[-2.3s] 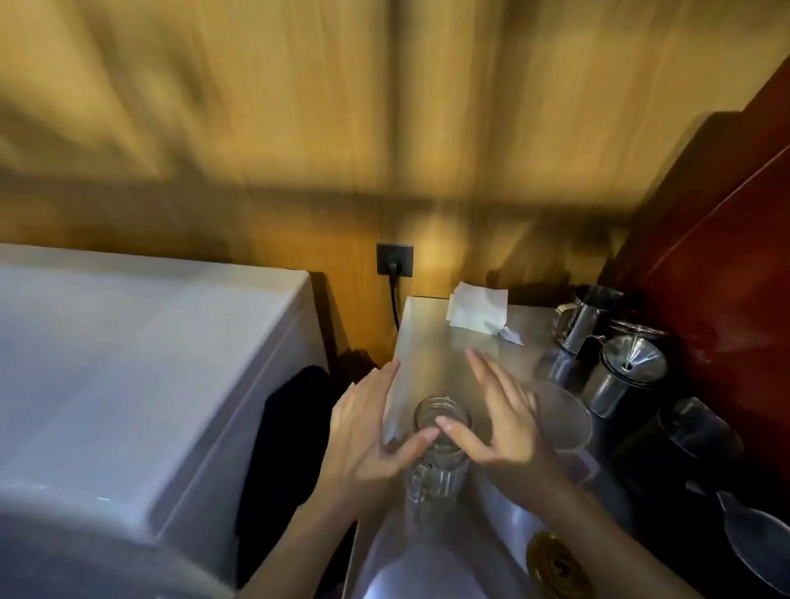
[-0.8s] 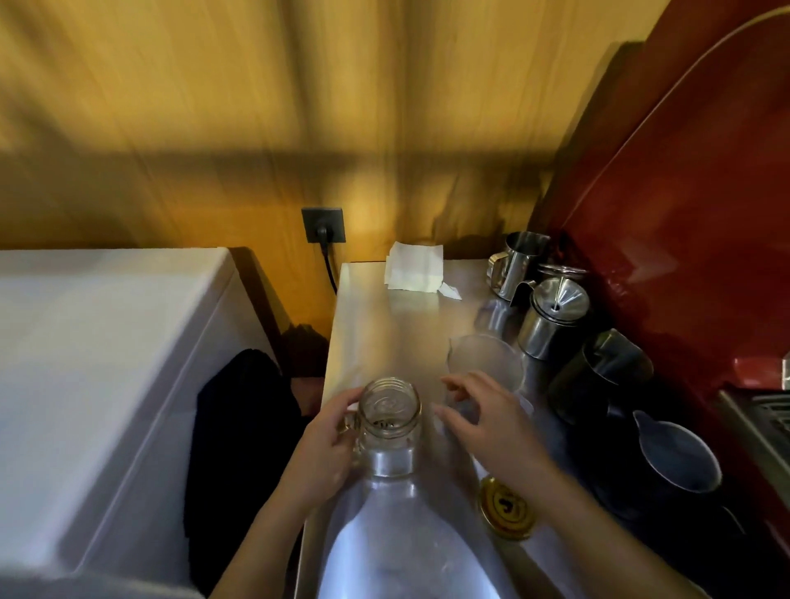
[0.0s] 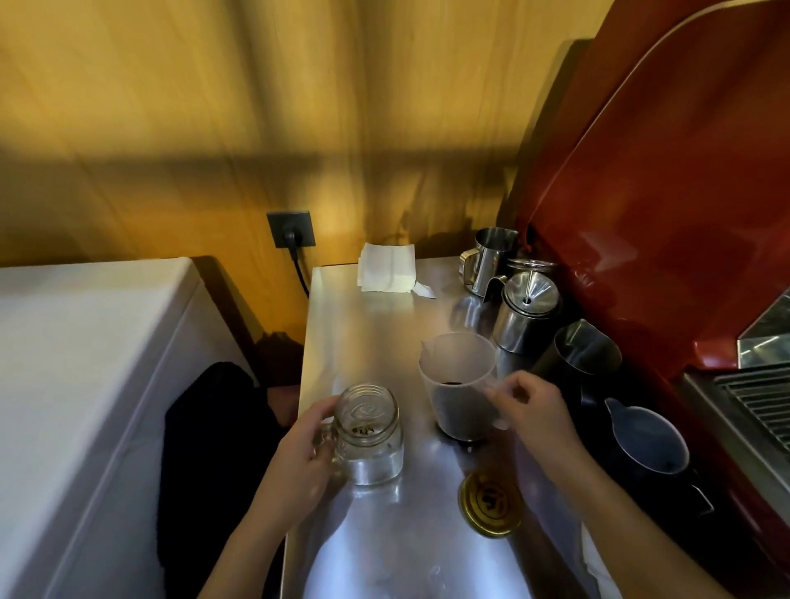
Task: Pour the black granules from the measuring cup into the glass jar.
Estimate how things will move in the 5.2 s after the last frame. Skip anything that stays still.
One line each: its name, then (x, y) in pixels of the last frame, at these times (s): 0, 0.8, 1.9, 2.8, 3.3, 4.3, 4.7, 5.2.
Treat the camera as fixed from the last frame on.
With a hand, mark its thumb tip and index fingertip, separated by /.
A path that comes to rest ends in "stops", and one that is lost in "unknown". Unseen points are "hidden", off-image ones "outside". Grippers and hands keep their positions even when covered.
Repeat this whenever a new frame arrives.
translucent plastic measuring cup: (459, 385) (453, 366) (376, 376) (357, 379) (351, 372) (346, 361) (345, 359) (346, 354)
left hand: (335, 435)/(353, 398) (385, 470)/(349, 394) (385, 459)/(348, 391) stops
right hand: (487, 391)/(498, 404) (488, 328)/(487, 326) (369, 348)/(381, 331) (339, 369)/(361, 343) stops

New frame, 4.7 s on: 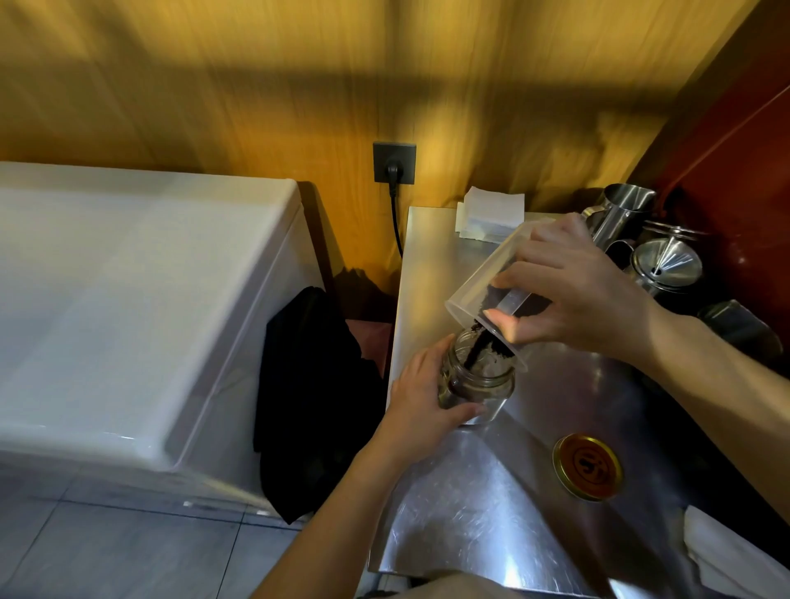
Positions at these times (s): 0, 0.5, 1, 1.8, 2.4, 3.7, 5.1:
translucent plastic measuring cup: (506, 291) (507, 286) (504, 290) (504, 285) (501, 288) (505, 294) (499, 306)
left hand: (485, 401)/(454, 329) (486, 402)/(456, 330) (485, 403)/(457, 332) (484, 406)/(460, 335) (482, 406)/(457, 334) (478, 409)/(459, 339) (477, 412)/(454, 346)
right hand: (486, 302)/(504, 283) (482, 302)/(502, 285) (479, 305)/(500, 287) (479, 307)/(506, 293) (481, 311)/(504, 295) (482, 319)/(504, 303) (488, 350)/(509, 330)

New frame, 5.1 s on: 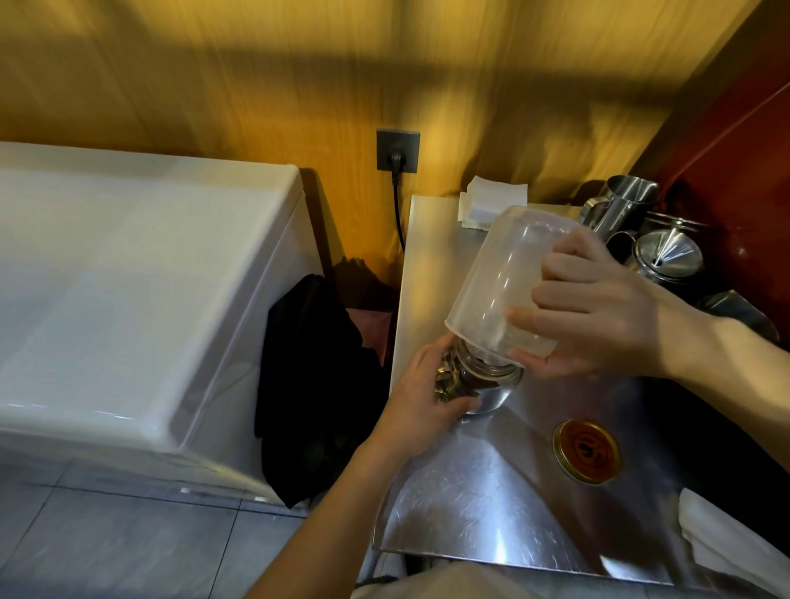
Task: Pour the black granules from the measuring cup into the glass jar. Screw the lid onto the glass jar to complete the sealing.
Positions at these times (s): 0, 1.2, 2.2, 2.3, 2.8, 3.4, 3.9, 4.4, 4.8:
translucent plastic measuring cup: (512, 287) (588, 289) (599, 328) (600, 329) (588, 320) stops
gold metal jar lid: (586, 450) (586, 450) (586, 450) (586, 450) (587, 443) (592, 424) (522, 351) (506, 352) (505, 352)
left hand: (481, 397)/(458, 332) (478, 406)/(454, 330) (485, 411)/(470, 341) (483, 415)/(472, 348) (481, 416)/(475, 353) (489, 415)/(471, 343) (490, 414)/(474, 343) (502, 415)/(479, 337) (503, 410)/(482, 334)
right hand: (497, 332)/(518, 314) (564, 272)/(579, 275) (637, 345)/(611, 354) (642, 350)/(616, 352) (557, 438)/(600, 395) (556, 436)/(581, 388) (487, 368)/(515, 311) (476, 378)/(488, 320) (481, 384)/(484, 325)

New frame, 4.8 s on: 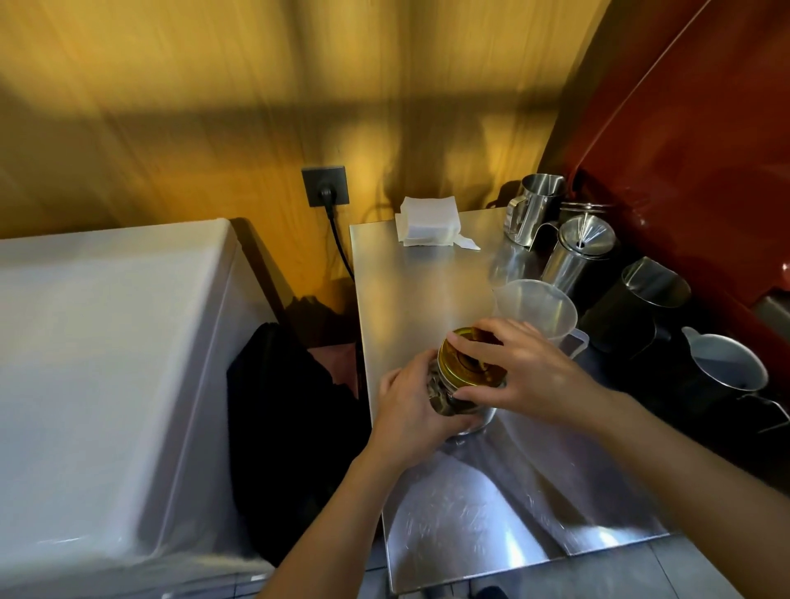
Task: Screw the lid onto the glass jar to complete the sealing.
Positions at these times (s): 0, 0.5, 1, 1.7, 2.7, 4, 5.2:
right hand: (459, 395)/(447, 337) (471, 398)/(430, 344) (465, 407)/(440, 322) (483, 386)/(427, 330) (480, 392)/(436, 340) (453, 382)/(449, 335) (435, 376)/(453, 351)

